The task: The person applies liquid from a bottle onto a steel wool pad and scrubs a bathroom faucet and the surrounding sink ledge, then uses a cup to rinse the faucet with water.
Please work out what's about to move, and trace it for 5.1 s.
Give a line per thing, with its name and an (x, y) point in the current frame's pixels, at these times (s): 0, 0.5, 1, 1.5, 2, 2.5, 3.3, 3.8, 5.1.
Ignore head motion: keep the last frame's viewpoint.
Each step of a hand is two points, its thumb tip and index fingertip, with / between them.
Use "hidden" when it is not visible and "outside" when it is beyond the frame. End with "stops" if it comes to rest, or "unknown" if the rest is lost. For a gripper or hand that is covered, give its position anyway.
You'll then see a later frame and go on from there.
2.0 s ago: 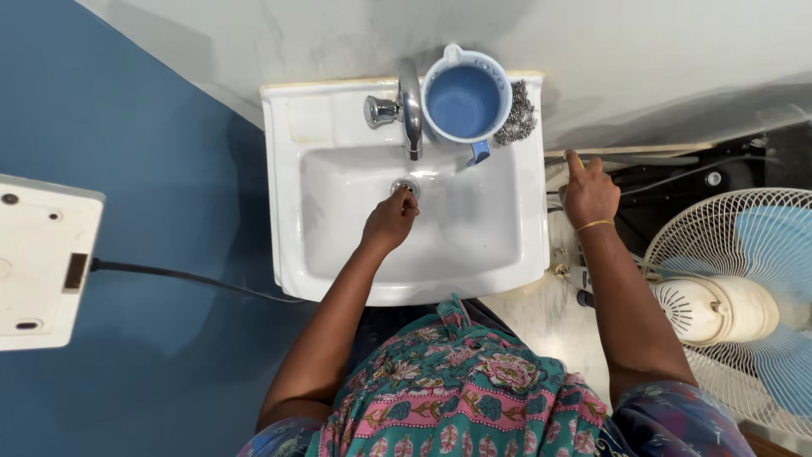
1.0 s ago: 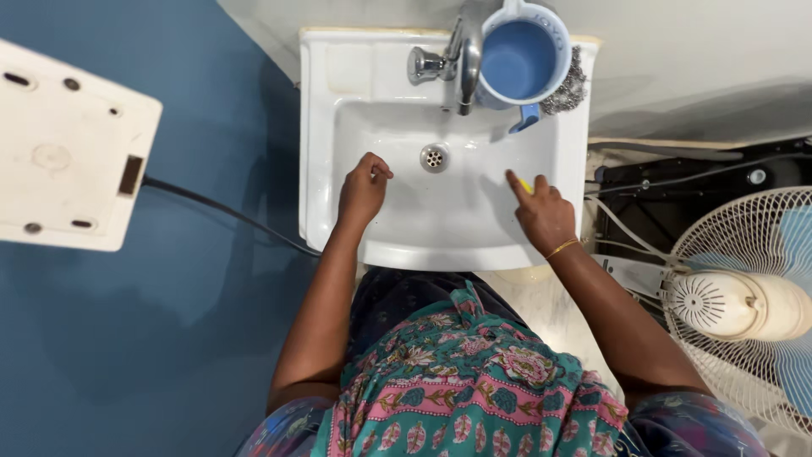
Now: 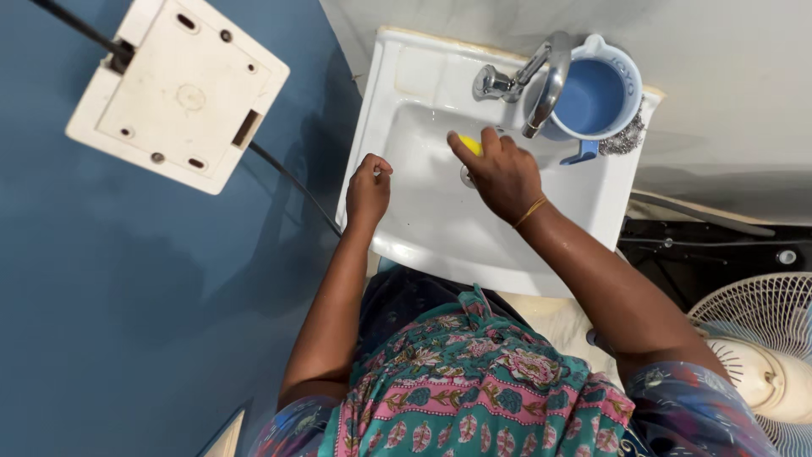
small clear spray bottle with yellow cap: (472, 147) (488, 41) outside outside outside outside (624, 21) (607, 77) outside
left hand: (384, 172)/(386, 171) (377, 167)/(380, 163) (398, 178)/(399, 179) (428, 200)/(426, 198) (430, 205)/(430, 204) (424, 204)/(424, 203) (428, 197)/(428, 196) (430, 197)/(431, 197) (413, 200)/(416, 200)
right hand: (480, 164)/(453, 133) (498, 72)/(466, 27) outside outside outside (604, 2)/outside (619, 57)/(608, 12) (588, 108)/(585, 66) outside

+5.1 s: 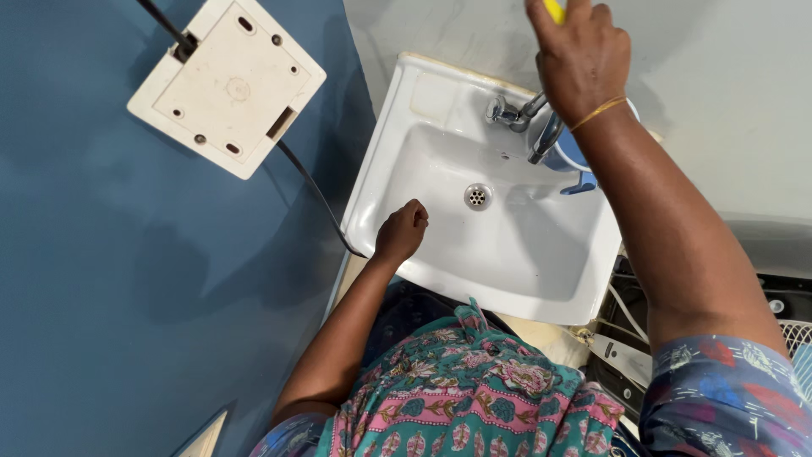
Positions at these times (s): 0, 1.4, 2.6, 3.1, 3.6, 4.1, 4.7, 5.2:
small clear spray bottle with yellow cap: (554, 11) (466, 201) (440, 220) (448, 225) (443, 226) (434, 220) (496, 210) (512, 211)
steel wool pad: hidden (607, 184) (476, 219) (477, 209) (474, 208) (470, 206) (517, 209) (533, 213)
left hand: (420, 218)/(422, 219) (484, 211)/(470, 182) (454, 217)/(449, 197) (466, 234)/(459, 181) (458, 235)/(457, 188) (455, 213)/(440, 181) (492, 234)/(511, 183) (503, 229)/(531, 190)
right hand: (565, 42)/(540, 10) (602, 186)/(610, 172) (491, 211)/(474, 204) (476, 200)/(471, 189) (473, 201)/(471, 184) (473, 197)/(471, 183) (516, 202)/(509, 195) (538, 206)/(530, 201)

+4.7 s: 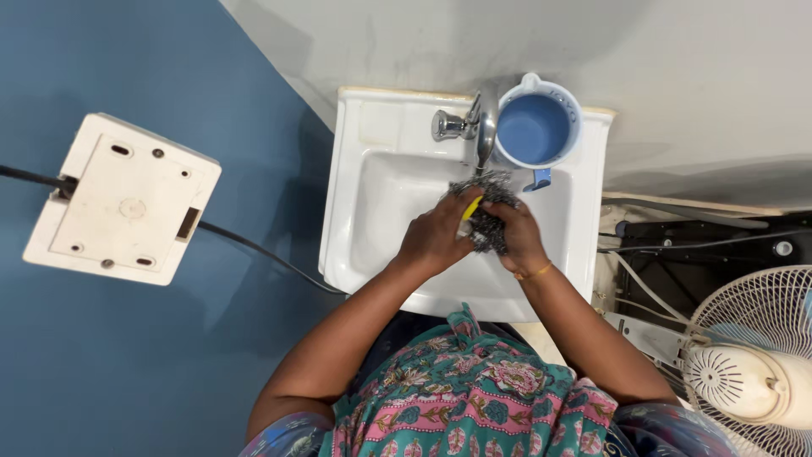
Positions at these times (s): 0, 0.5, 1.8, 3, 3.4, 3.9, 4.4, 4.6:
small clear spray bottle with yellow cap: (467, 218) (488, 215) (450, 174) (403, 117) (409, 107) (415, 108) (417, 117) (417, 119)
steel wool pad: (488, 213) (505, 212) (510, 132) (485, 91) (484, 91) (484, 90) (479, 86) (485, 107)
left hand: (469, 243)/(476, 189) (480, 234)/(500, 190) (459, 195)/(460, 133) (421, 123)/(398, 88) (424, 119)/(407, 82) (429, 118)/(416, 86) (431, 124)/(414, 88) (430, 128)/(414, 90)
right hand: (488, 204)/(480, 197) (513, 202)/(505, 198) (517, 140)/(513, 116) (473, 120)/(472, 97) (474, 121)/(471, 99) (473, 123)/(469, 98) (474, 119)/(470, 88) (475, 155)/(466, 124)

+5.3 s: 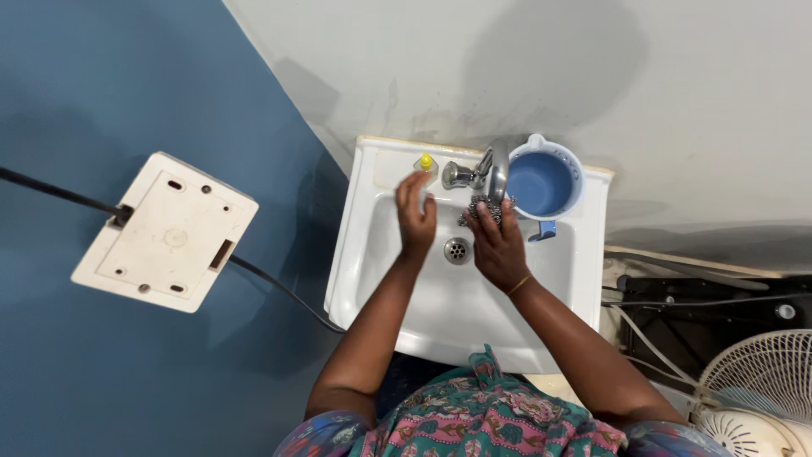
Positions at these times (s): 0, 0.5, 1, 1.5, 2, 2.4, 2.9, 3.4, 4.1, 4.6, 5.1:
steel wool pad: (480, 212) (478, 177) (480, 139) (476, 138) (477, 148) (480, 176) (482, 140) (473, 150) (474, 144) (480, 138) (490, 160)
left hand: (429, 196)/(429, 174) (442, 176)/(472, 178) (445, 172)/(469, 171) (439, 176)/(461, 170) (435, 179)/(455, 171) (430, 178)/(449, 170) (434, 180)/(454, 173) (438, 179)/(457, 172) (437, 183)/(456, 175) (437, 182)/(456, 176) (443, 178)/(457, 170)
right hand: (479, 225)/(468, 204) (473, 208)/(467, 184) (482, 157)/(471, 140) (485, 143)/(474, 128) (478, 173)/(470, 154) (478, 201)/(469, 179) (475, 167)/(469, 148) (483, 141)/(473, 131) (486, 136)/(474, 125) (488, 137)/(480, 128) (483, 180)/(474, 158)

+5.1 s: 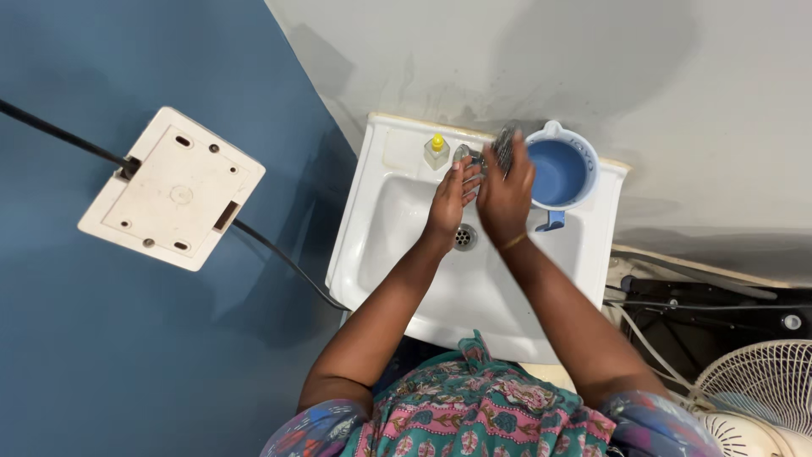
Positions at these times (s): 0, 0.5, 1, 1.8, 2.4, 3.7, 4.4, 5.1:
steel wool pad: (504, 150) (499, 175) (507, 136) (503, 168) (506, 122) (509, 138) (501, 171) (487, 199)
left hand: (454, 165)/(469, 159) (461, 166)/(472, 156) (460, 163)/(472, 151) (461, 168)/(477, 157) (444, 169)/(457, 160) (469, 149)/(486, 148) (470, 157)/(488, 157) (471, 169)/(489, 172)
right hand: (495, 170)/(488, 147) (486, 199)/(480, 177) (503, 150)/(507, 126) (483, 180)/(497, 151) (488, 151)/(490, 126) (503, 152)/(501, 138) (514, 162)/(514, 145) (501, 204)/(504, 189)

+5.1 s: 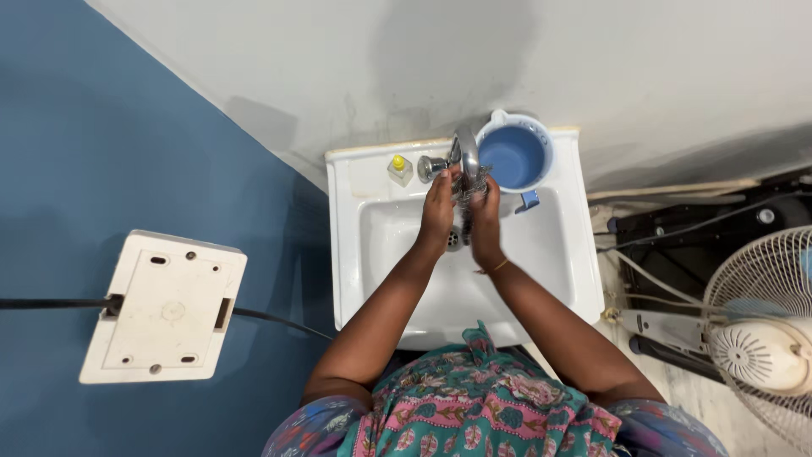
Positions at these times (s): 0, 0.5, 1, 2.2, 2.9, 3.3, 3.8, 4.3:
steel wool pad: (468, 194) (470, 233) (466, 230) (446, 264) (369, 260) (347, 234) (342, 212) (343, 216)
blue plastic mug: (513, 154) (513, 154) (513, 154) (498, 218) (390, 213) (357, 186) (354, 160) (356, 161)
left hand: (444, 172)/(462, 168) (487, 193)/(480, 187) (462, 217)/(467, 196) (454, 211)/(443, 227) (354, 215)/(342, 210) (321, 197)/(313, 180) (321, 176)/(311, 158) (324, 172)/(305, 166)
right hand: (483, 196)/(482, 178) (484, 208)/(472, 197) (548, 161)/(564, 153) (521, 217)/(519, 211) (418, 216)/(414, 210) (386, 191)/(385, 180) (382, 181)/(380, 166) (386, 205)/(392, 188)

